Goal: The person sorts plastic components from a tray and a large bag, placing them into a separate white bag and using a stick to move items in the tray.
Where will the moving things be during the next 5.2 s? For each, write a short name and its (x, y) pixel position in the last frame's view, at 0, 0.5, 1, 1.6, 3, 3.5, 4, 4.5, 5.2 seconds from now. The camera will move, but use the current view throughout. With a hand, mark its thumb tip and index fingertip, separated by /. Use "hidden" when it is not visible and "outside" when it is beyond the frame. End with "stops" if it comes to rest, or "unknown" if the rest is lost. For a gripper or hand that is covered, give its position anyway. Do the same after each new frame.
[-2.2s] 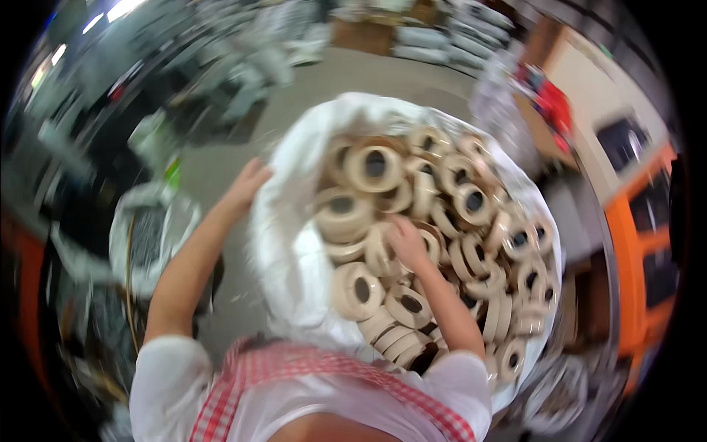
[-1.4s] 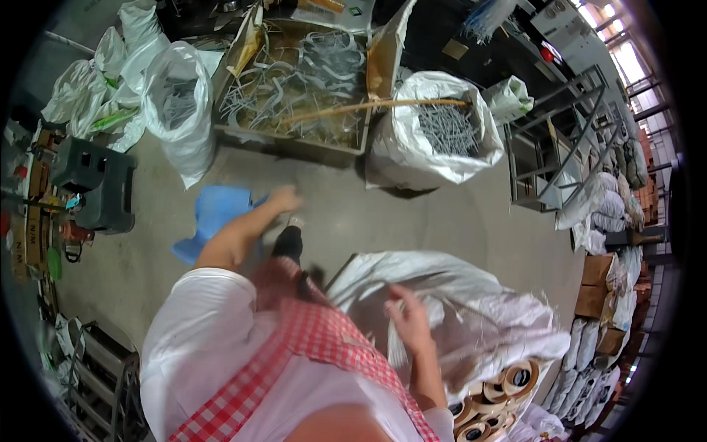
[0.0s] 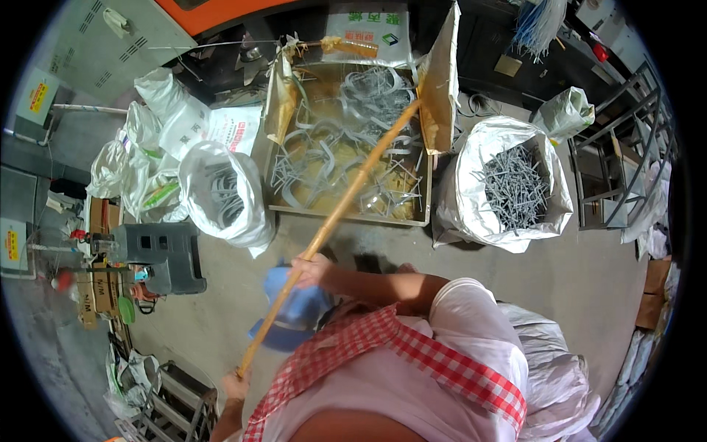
long bamboo stick: (330, 224) (335, 110) (376, 81) (350, 71) (335, 58) (323, 61) (323, 57) (331, 30) (369, 47)
tangle of grey curved plastic parts: (348, 138) (348, 138) (351, 129) (346, 132) (345, 124) (345, 127) (342, 125) (343, 129) (347, 129)
left hand: (249, 371)/(246, 374) (307, 267)/(311, 237) (373, 158)/(374, 152) (344, 200)/(341, 194) (305, 222)/(307, 204) (302, 239)/(300, 220) (301, 239)/(298, 217) (342, 188)/(338, 179) (322, 224)/(322, 213)
right hand: (297, 259)/(296, 261) (334, 186)/(338, 188) (375, 132)/(376, 131) (342, 183)/(347, 176) (324, 152)/(337, 136) (304, 181)/(318, 169) (303, 183)/(315, 175) (323, 152)/(323, 146) (347, 173)/(354, 173)

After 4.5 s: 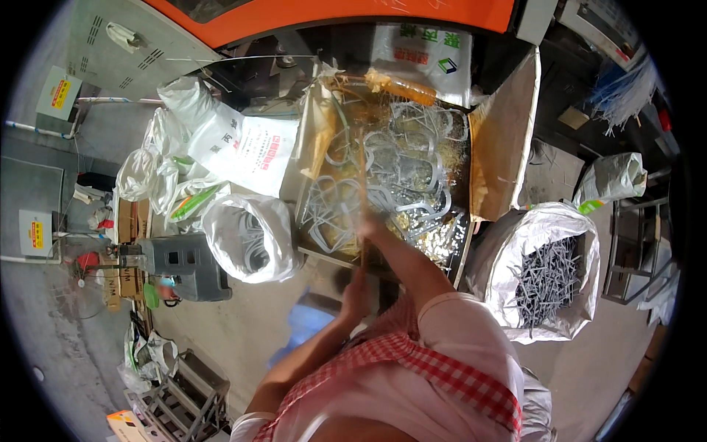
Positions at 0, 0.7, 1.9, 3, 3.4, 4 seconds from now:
long bamboo stick: (363, 219) (401, 232) (405, 236) (387, 276) (376, 309) (443, 217)
tangle of grey curved plastic parts: (382, 179) (392, 186) (390, 184) (399, 234) (373, 275) (329, 301)
left hand: (369, 285)/(366, 272) (344, 321)/(346, 306) (376, 291)/(379, 279) (330, 351)/(336, 342) (312, 382)/(319, 366) (312, 363)/(309, 351)
right hand: (357, 218)/(358, 210) (378, 253)/(387, 251) (394, 234)/(400, 225) (364, 292)/(366, 290) (355, 319)/(355, 317) (458, 239)/(460, 234)

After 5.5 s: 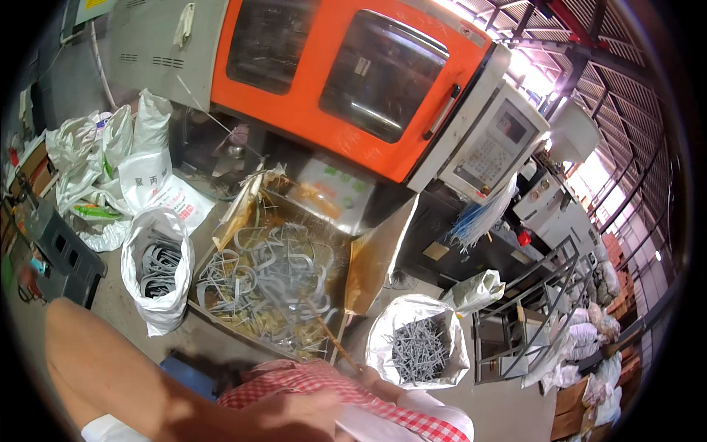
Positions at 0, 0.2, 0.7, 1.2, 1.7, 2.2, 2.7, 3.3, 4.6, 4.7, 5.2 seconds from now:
long bamboo stick: (338, 346) (332, 344) (338, 348) (335, 344) (330, 341) stops
left hand: outside outside outside outside outside outside outside outside outside/(373, 437) outside/(373, 438) (328, 426)/(350, 411)
right hand: (351, 377)/(354, 366) (345, 377)/(348, 364) (346, 375)/(349, 366) (346, 372)/(349, 366) (344, 371)/(346, 367) (340, 373)/(340, 371) (340, 372)/(343, 373) (338, 371)/(341, 372) stops

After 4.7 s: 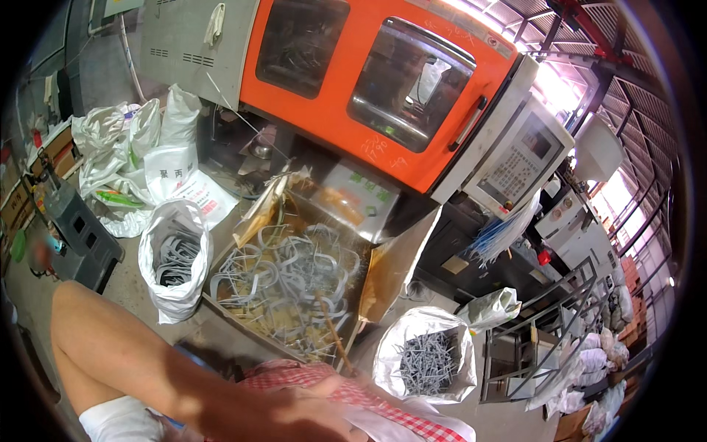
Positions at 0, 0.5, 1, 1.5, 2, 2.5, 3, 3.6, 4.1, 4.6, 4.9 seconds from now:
long bamboo stick: (337, 340) (341, 343) (346, 337) (362, 302) (353, 319) (360, 339) (363, 362) (365, 324) (353, 291) (342, 290) (343, 293)
tangle of grey curved plastic parts: (287, 280) (287, 280) (287, 280) (308, 273) (301, 271) (302, 279) (298, 280) (294, 280) stops
left hand: outside (321, 425)/(347, 413) (257, 341)/(271, 328) (230, 359)/(230, 347) (237, 354)/(237, 341) (256, 356)/(259, 343) (262, 366)/(266, 353) (253, 366)/(256, 352) (235, 370)/(232, 366) (231, 383)/(229, 369) (236, 367)/(235, 361)
right hand: (347, 375)/(349, 374) (342, 375)/(349, 372) (352, 368)/(355, 362) (371, 343)/(373, 330) (355, 335)/(356, 329) (367, 366)/(368, 360) (366, 386)/(368, 378) (364, 343)/(367, 336) (357, 316)/(360, 308) (350, 317)/(351, 310) (341, 313)/(343, 307)

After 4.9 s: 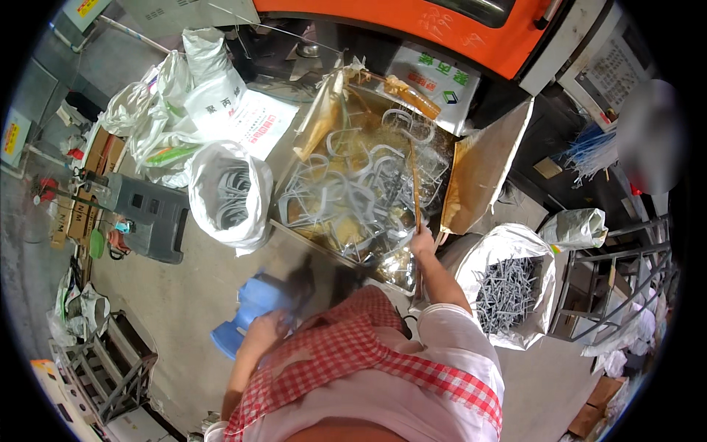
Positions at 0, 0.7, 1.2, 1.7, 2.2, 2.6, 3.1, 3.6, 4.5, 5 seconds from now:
long bamboo stick: (418, 208) (430, 182) (428, 211) (428, 245) (409, 275) (406, 298) (468, 375) (476, 380) (489, 305) (531, 315)
left hand: (285, 324)/(285, 317) (294, 326)/(293, 316) (299, 316)/(299, 300) (307, 313)/(310, 297) (306, 338)/(303, 319) (313, 349)/(320, 337) (363, 367)/(375, 357) (440, 410)/(447, 396) (441, 312)/(455, 297) (501, 363)/(499, 362)
right hand: (415, 233)/(418, 224) (436, 204)/(436, 201) (436, 251)/(440, 240) (430, 286)/(436, 274) (415, 341)/(426, 328) (396, 400)/(406, 399) (384, 438)/(382, 438) (465, 377)/(466, 371) outside outside

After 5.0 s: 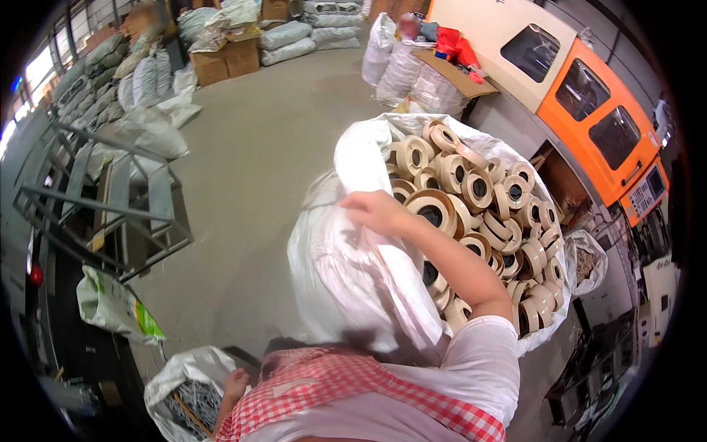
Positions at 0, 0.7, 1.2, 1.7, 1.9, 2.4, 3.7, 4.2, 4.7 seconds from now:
large white bulk bag of beige rings: (436, 238) (403, 196) (417, 197) (411, 160) (407, 150) (416, 155) (449, 166) (447, 174) (425, 160)
left hand: (246, 375)/(247, 373) (218, 207)/(218, 207) (238, 156)/(237, 156) (294, 115)/(297, 115) (333, 92)/(339, 93) (393, 101)/(405, 105) (424, 79)/(428, 81) (390, 86)/(407, 93) (370, 83)/(369, 86)
right hand: (353, 215)/(347, 205) (360, 142)/(378, 137) (355, 146)/(389, 146) (355, 118)/(360, 122) (348, 105)/(351, 111) (348, 92)/(348, 103) (457, 149)/(462, 164) (437, 160)/(440, 172) (355, 143)/(356, 152)

